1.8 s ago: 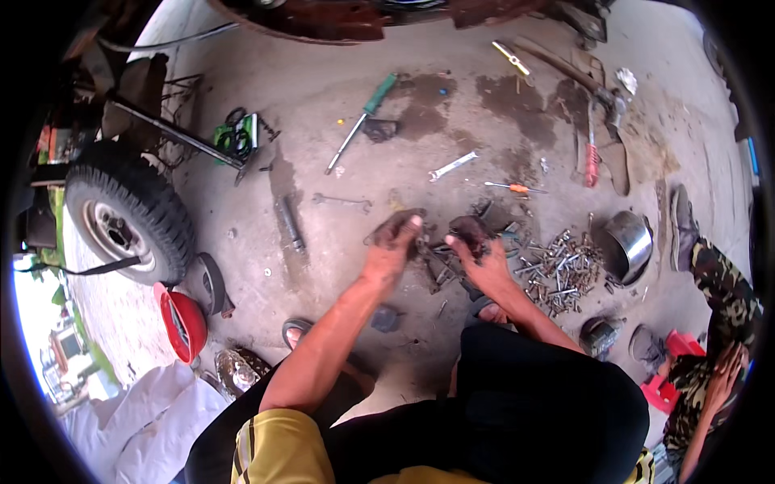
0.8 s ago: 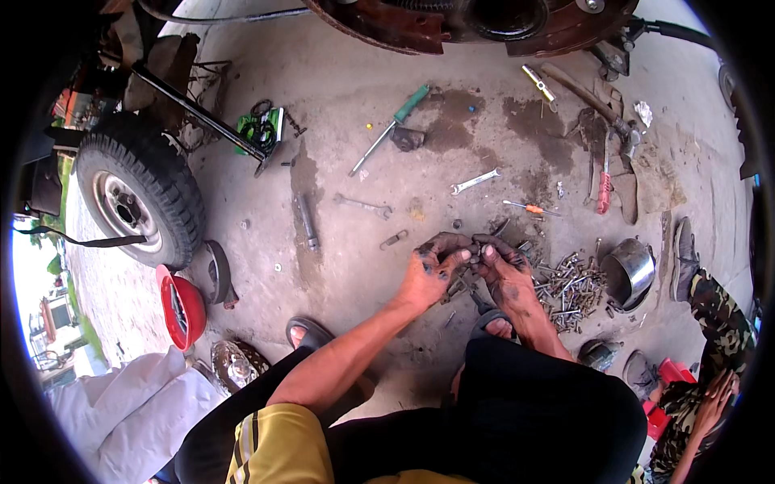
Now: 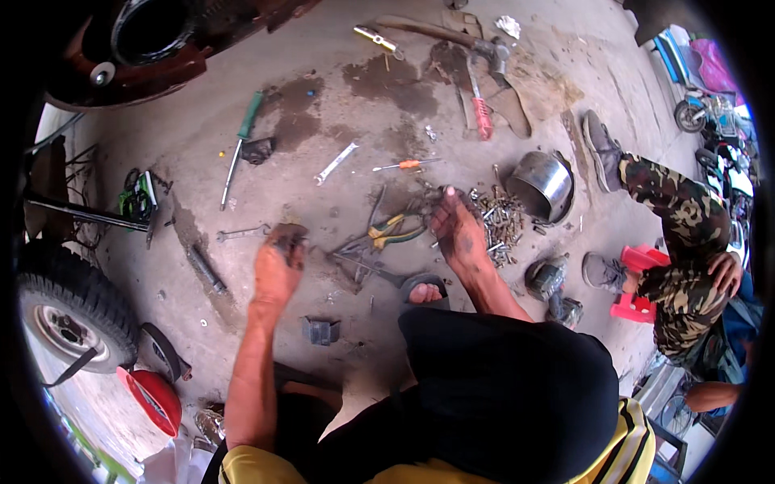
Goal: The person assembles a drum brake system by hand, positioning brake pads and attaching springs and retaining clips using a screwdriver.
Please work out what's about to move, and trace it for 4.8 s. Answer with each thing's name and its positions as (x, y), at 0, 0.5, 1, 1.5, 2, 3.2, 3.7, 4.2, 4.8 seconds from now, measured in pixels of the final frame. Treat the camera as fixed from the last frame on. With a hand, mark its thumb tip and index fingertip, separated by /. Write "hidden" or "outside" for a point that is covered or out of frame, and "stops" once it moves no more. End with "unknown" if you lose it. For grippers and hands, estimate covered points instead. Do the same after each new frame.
yellow-handled long-nose pliers: (390, 231) (390, 231) (381, 236) (390, 232) (358, 264) (369, 270) stops
flat rusty metal strip: (350, 264) (342, 278) (337, 281) (331, 292) (320, 316) (307, 317) stops
cylindrical brake adjuster: (438, 197) hidden hidden hidden hidden (256, 73) (234, 84) (222, 114) (228, 138)
left hand: (300, 247)/(302, 234) (333, 271)/(336, 241) (313, 288)/(310, 274) (300, 308)/(299, 301) (324, 308)/(305, 287) (198, 143)/(198, 148) (180, 90)/(197, 93) (197, 108)/(215, 104) (210, 141)/(219, 125)
right hand: (452, 191)/(443, 192) (405, 232)/(408, 215) (399, 253)/(407, 236) (412, 251)/(415, 237) (382, 278)/(384, 264) (270, 73)/(277, 61) (248, 65)/(251, 53) (247, 102)/(242, 82) (253, 132)/(242, 100)

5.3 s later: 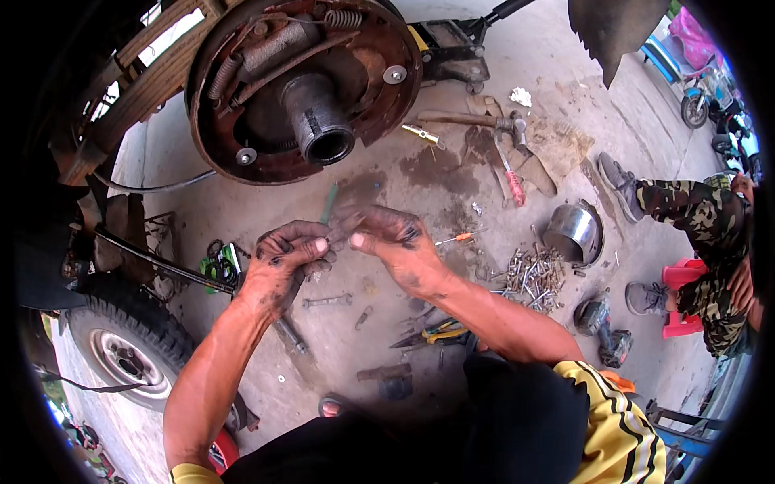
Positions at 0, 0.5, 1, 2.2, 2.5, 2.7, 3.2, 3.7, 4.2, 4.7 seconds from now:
small dark greasy block: (338, 232) (338, 232) (338, 232) (338, 232) (338, 232) (338, 232) (338, 232) (338, 232) (338, 232) (326, 255)
cylindrical brake adjuster: (338, 240) (334, 259) (335, 280) (284, 267) (308, 338) (350, 350) hidden hidden hidden hidden
left hand: (324, 245)/(325, 234) (335, 269)/(337, 246) (330, 283)/(329, 263) (279, 278)/(272, 261) (303, 344)/(302, 330) (350, 355)/(348, 346) (332, 338)/(312, 327) (311, 332)/(300, 314) (366, 259)/(369, 238) (350, 260)/(343, 245)
right hand: (352, 242)/(340, 219) (392, 262)/(398, 247) (369, 296)/(367, 290) (389, 297)/(394, 290) (400, 325)/(400, 309) (390, 331)/(384, 305) (406, 331)/(405, 324) (424, 298)/(422, 289) (456, 330)/(460, 323) (426, 364)/(431, 362)

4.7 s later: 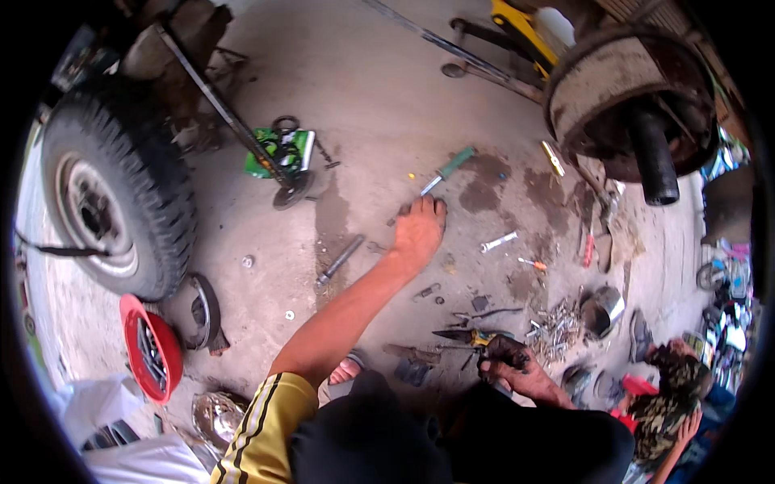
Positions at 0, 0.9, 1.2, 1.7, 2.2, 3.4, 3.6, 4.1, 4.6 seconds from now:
small dark greasy block: (424, 208) (407, 258) (412, 280) (412, 287) (410, 281) (397, 278) (393, 274) stops
left hand: (434, 224)/(435, 206) (412, 279)/(419, 252) (417, 300)/(422, 268) (417, 312)/(421, 283) (409, 310)/(412, 281) (388, 295)/(388, 267) (387, 295)/(381, 264) (385, 290)/(378, 259) (385, 286)/(383, 260)
right hand: (485, 366)/(486, 366) (521, 354)/(519, 340) (523, 349)/(520, 339) (532, 335)/(525, 321) (519, 333)/(514, 319) (486, 364)/(482, 359) (483, 365)/(479, 358) (472, 372)/(470, 358) (463, 373)/(461, 360)

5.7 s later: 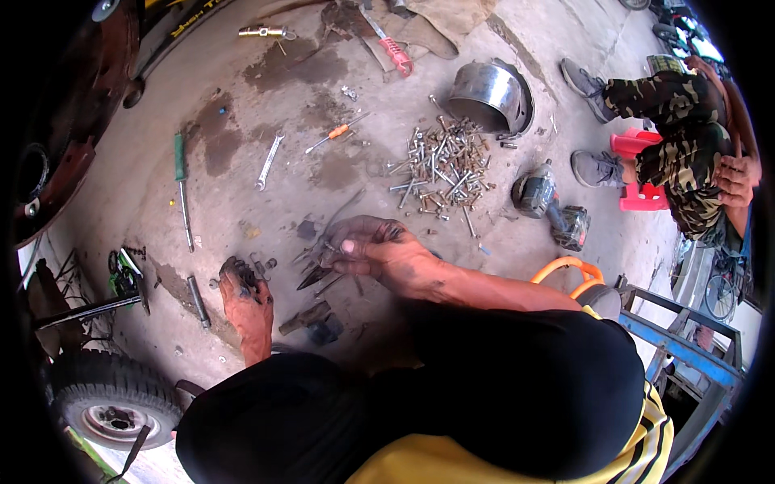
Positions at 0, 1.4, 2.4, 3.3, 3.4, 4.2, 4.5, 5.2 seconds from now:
cylindrical brake adjuster: (332, 250) (257, 242) (188, 229) (136, 116) (131, 113) (145, 90) (134, 91) (120, 91)
left hand: (256, 282)/(234, 261) (247, 270)/(230, 241) (170, 272)/(162, 230) (105, 199)/(115, 177) (98, 196)/(110, 173) (83, 175)/(98, 157) (78, 180)/(93, 158) (76, 178)/(93, 159)
right hand: (346, 244)/(336, 236) (276, 237)/(268, 219) (196, 226)/(187, 207) (111, 143)/(119, 142) (105, 139)/(112, 140) (118, 111)/(126, 111) (112, 110)/(117, 111) (102, 106)/(105, 102)

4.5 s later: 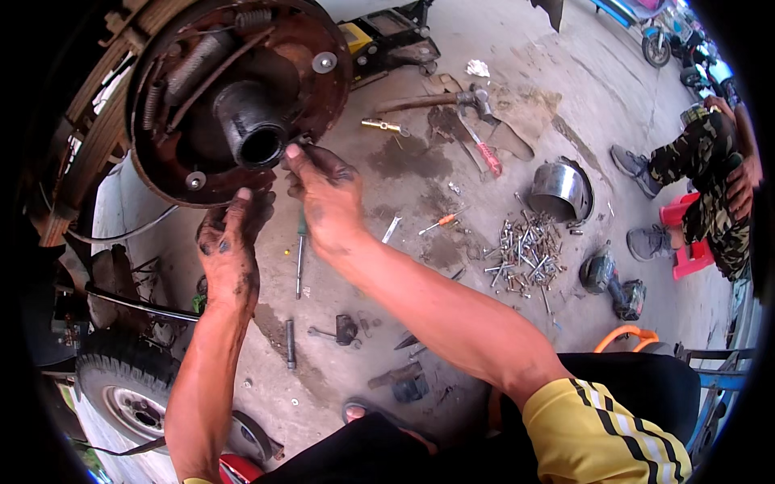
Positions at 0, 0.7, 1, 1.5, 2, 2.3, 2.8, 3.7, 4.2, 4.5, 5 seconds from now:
small hooked brake spring: (362, 323) (362, 323) (362, 323) (362, 323) (362, 323) (362, 323) (362, 323) (362, 323) (361, 320) (361, 318) (368, 268)
left hand: (242, 189)/(252, 180) (241, 185)/(251, 180) (251, 185)/(255, 177) (258, 183)/(262, 170) (255, 180)/(259, 169) (259, 181)/(261, 172) (259, 184)/(260, 172) (265, 184)/(253, 185) (269, 187)/(255, 192) (270, 196)/(256, 193) (275, 248)/(274, 244)
right hand: (290, 148)/(286, 153) (283, 141)/(280, 139) (284, 140)/(283, 138) (293, 152)/(297, 148) (332, 97)/(342, 103) (325, 104)/(339, 107) (315, 110)/(335, 93) (406, 214)/(410, 205) (376, 319)/(368, 315) (378, 323)/(377, 323) (373, 279)/(373, 264)

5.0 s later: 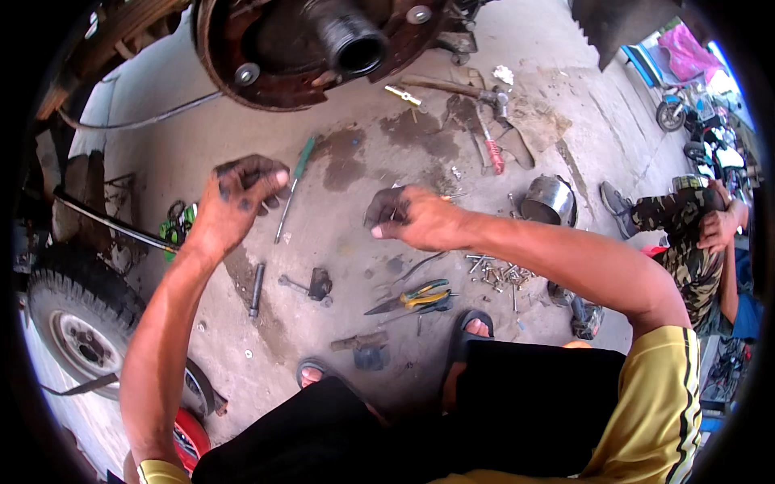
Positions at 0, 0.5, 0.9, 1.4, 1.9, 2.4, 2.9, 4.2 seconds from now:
small hooked brake spring: (378, 221) (363, 169) (353, 109) (350, 83) (354, 69) (352, 74) (344, 95) (346, 109)
left hand: (288, 178)/(284, 175) (344, 176)/(336, 163) (311, 124)/(313, 126) (311, 136)/(309, 133) (285, 138)/(307, 105) (298, 90)/(308, 68) (299, 109)/(316, 81) (308, 139)/(298, 136)
right hand: (374, 236)/(375, 221) (386, 181)/(387, 160) (359, 123)/(359, 104) (351, 90)/(351, 91) (344, 76)/(344, 75) (367, 83)/(365, 86) (375, 101)/(379, 111) (351, 118)/(339, 107)

